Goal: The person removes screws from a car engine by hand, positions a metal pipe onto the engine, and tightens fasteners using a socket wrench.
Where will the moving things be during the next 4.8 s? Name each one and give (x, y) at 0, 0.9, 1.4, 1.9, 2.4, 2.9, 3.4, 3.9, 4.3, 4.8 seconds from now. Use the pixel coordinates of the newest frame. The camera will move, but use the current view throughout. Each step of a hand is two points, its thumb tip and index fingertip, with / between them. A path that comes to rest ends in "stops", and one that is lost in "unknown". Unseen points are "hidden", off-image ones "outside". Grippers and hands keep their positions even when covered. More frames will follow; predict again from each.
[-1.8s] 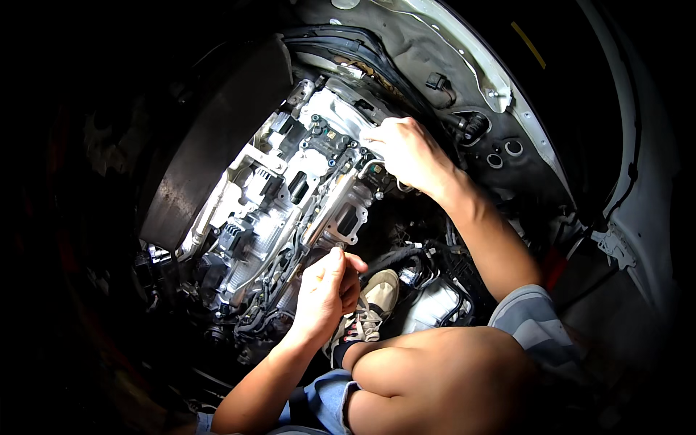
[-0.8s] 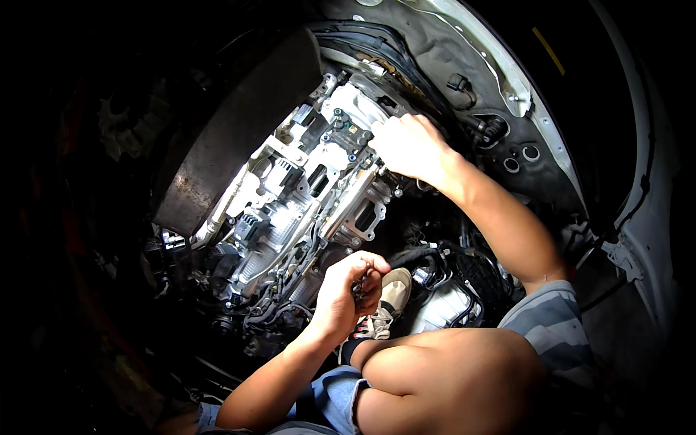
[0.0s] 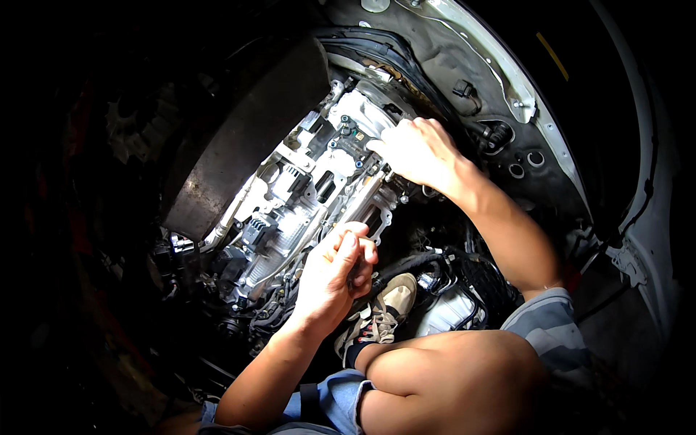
handful of small metal screws: (355, 272) (350, 224) hidden hidden hidden hidden hidden hidden hidden hidden
left hand: (353, 235)/(368, 229) (342, 190)/(354, 201) (344, 144)/(359, 153) (342, 148)/(347, 144) (349, 158)/(349, 139) (351, 165)/(354, 139) (354, 169)/(358, 137) (356, 166)/(356, 141) (353, 169)/(357, 138) (352, 170)/(357, 140)
right hand: (382, 149)/(388, 147) (363, 210)/(347, 194) (357, 149)/(356, 141) (348, 113)/(351, 109) stops

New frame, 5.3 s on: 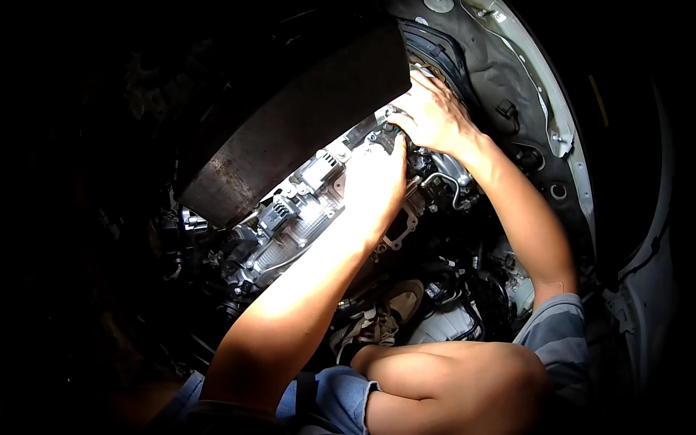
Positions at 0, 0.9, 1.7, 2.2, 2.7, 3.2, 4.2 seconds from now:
right hand: (390, 112)/(392, 104) (386, 112)/(391, 105) (387, 114)/(391, 104) (418, 143)/(422, 129) (417, 148)/(431, 152) (397, 112)/(393, 106) (383, 113)/(386, 106)

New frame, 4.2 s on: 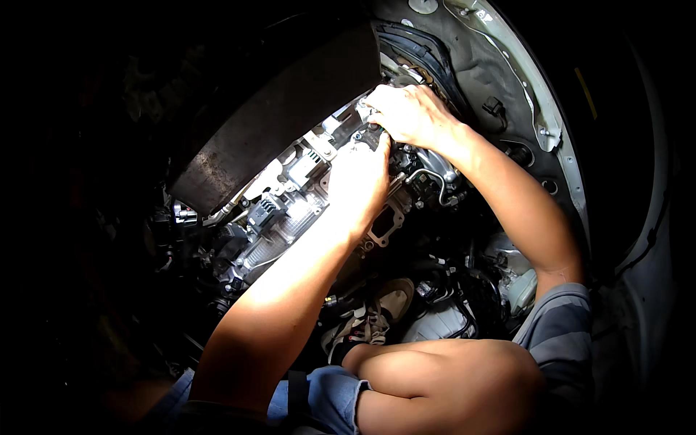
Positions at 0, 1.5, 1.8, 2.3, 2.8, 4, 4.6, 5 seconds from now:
handful of small metal screws: hidden (375, 228) (369, 232) (359, 241) hidden hidden hidden hidden
left hand: (377, 162)/(381, 140) (366, 182)/(381, 172) (348, 204)/(366, 193) (343, 209)/(366, 202) (354, 201)/(374, 225) (372, 218)/(393, 238) (354, 217)/(376, 237) (359, 221)/(380, 242)
right hand: (370, 113)/(372, 106) (378, 230)/(383, 205) (372, 247)/(372, 225) (369, 237)/(371, 229) (374, 227)/(369, 208) (360, 139)/(363, 135) (359, 149)/(365, 144) (356, 139)/(363, 135)

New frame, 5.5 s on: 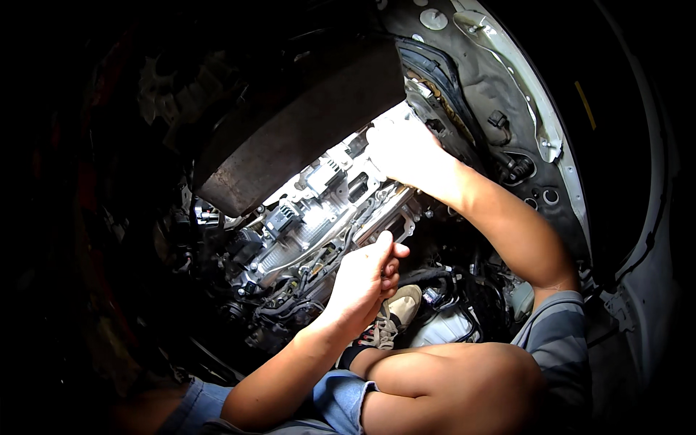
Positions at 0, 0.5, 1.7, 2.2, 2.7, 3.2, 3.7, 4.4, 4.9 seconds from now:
left hand: (386, 232)/(403, 253) (389, 233)/(405, 255) (394, 234)/(410, 256) (392, 224)/(409, 244) (391, 224)/(407, 244) (396, 229)/(412, 251) (399, 231)/(414, 254) stops

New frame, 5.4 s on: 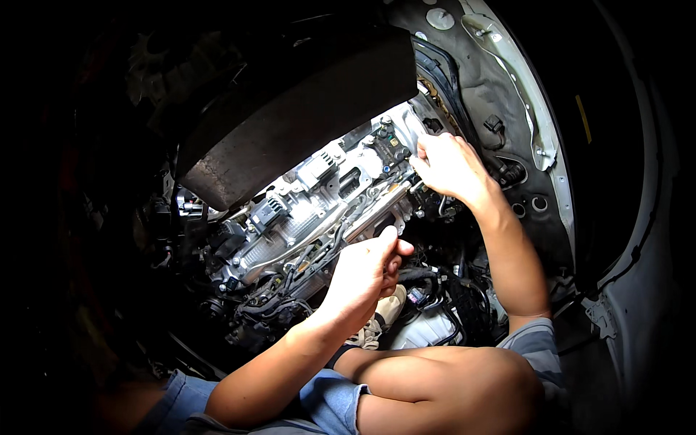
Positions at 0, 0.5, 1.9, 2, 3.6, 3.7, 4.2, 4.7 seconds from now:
right hand: (416, 158)/(425, 153) (409, 151)/(422, 154) (388, 111)/(386, 103) (390, 110)/(386, 100) (389, 168)/(396, 167) (394, 168)/(401, 167) (395, 165)/(399, 167) (367, 159)/(397, 161)

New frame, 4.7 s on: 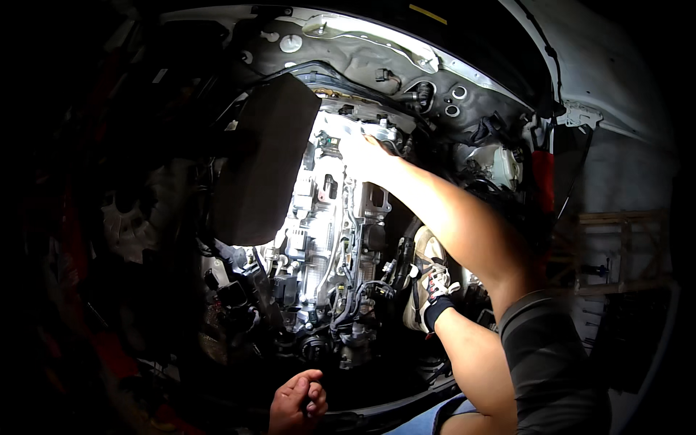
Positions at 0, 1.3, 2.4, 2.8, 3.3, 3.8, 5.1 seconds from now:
left hand: (306, 376)/(321, 371) (322, 213)/(340, 204) (327, 211)/(336, 206) (326, 211)/(336, 206) (324, 212)/(337, 205) (324, 210)/(340, 204) (331, 208)/(342, 204)
right hand: (326, 170)/(344, 157) (340, 162)/(348, 158) (330, 173)/(337, 147) (326, 170)/(331, 134) (320, 152)/(324, 144) (323, 153)/(321, 145) (326, 151)/(325, 142)

